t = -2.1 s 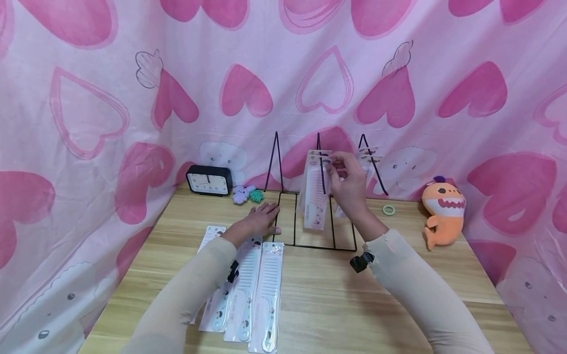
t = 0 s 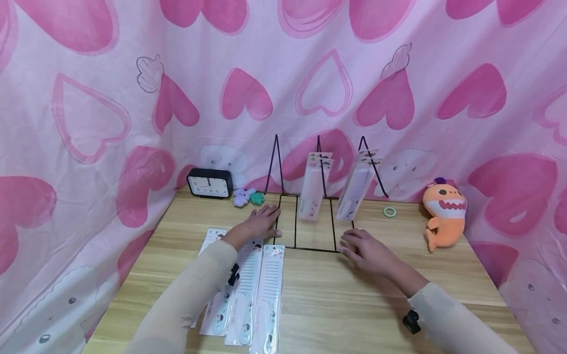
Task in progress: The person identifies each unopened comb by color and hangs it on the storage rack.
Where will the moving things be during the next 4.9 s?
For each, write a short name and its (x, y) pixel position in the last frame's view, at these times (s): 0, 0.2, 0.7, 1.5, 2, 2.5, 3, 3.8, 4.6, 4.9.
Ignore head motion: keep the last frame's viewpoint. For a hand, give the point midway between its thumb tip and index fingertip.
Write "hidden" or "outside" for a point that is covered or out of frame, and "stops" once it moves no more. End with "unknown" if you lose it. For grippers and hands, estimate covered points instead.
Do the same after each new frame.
packaged light blue comb: (209, 243) (209, 243) (209, 243) (209, 243) (209, 243) (209, 243) (209, 243) (209, 243) (197, 277) (197, 277)
right hand: (343, 244) (349, 244) stops

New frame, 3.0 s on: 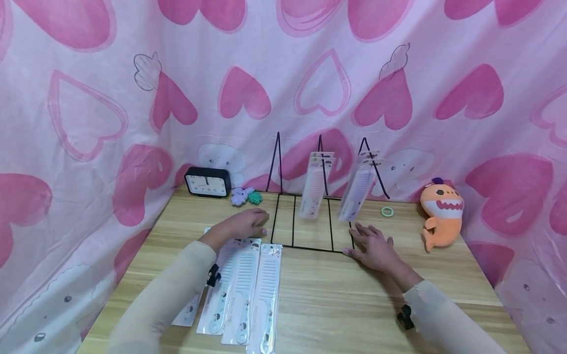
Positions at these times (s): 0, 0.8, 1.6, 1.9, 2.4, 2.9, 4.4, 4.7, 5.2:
packaged light blue comb: (189, 307) (189, 307) (194, 278) (195, 278) (193, 280) (193, 276) (228, 247) (236, 240) (250, 236)
left hand: (268, 224) (225, 229) (211, 238) (211, 238) (209, 232) (210, 225) (252, 195) (255, 194) (259, 192)

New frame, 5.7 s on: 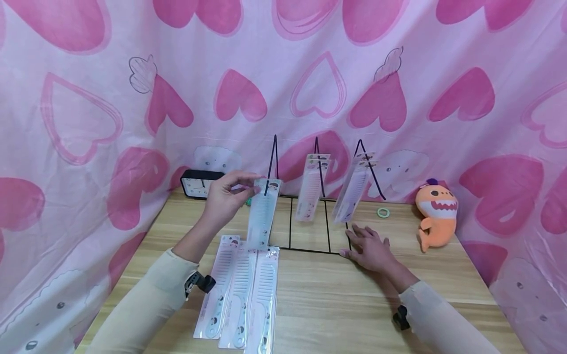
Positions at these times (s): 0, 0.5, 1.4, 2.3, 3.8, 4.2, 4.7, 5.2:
packaged light blue comb: (263, 215) (266, 201) (270, 189) (271, 186) stops
left hand: (259, 183) (260, 170) (261, 158) (262, 152) (238, 191) (229, 212) (226, 231) (224, 243)

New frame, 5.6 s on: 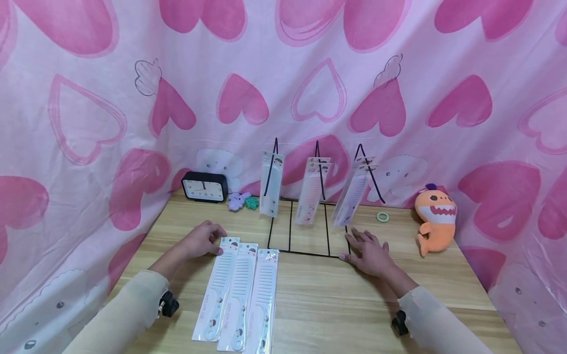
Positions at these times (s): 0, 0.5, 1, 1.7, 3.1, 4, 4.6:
packaged light blue comb: (216, 288) (216, 289) (217, 288) (217, 285) (229, 258) (246, 243) (257, 237)
left hand: (223, 246) (223, 247) (222, 246) (223, 240) (234, 215) (247, 204) (254, 198)

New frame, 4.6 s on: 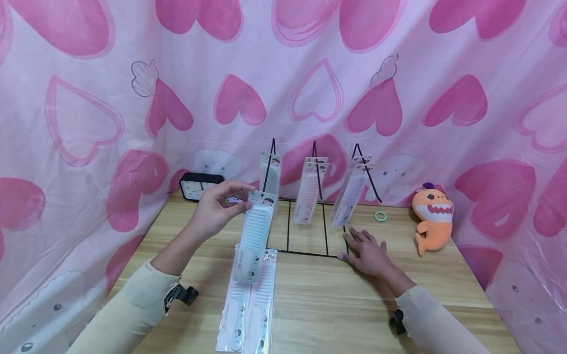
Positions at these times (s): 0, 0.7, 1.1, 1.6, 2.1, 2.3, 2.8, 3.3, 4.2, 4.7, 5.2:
packaged light blue comb: (255, 237) (263, 221) (265, 205) (268, 199) (268, 194) stops
left hand: (251, 198) (257, 186) (260, 176) (261, 169) (262, 165) (262, 165) (261, 165) (247, 180) (238, 235) (239, 252) (241, 256)

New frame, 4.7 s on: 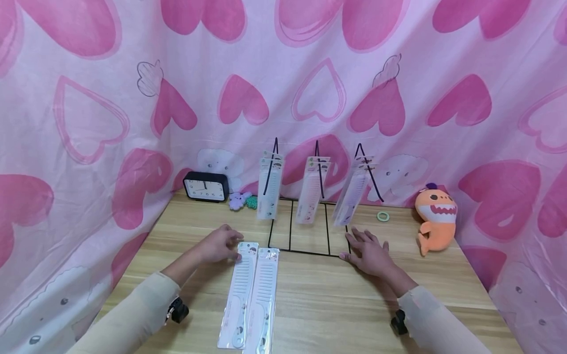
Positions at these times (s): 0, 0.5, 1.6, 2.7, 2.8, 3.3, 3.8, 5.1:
packaged light blue comb: (238, 295) (238, 295) (238, 294) (239, 291) (239, 289) (241, 286) (244, 278) (256, 245)
left hand: (242, 251) (243, 254) (243, 254) (243, 248) (243, 247) (246, 242) (247, 234) (251, 207)

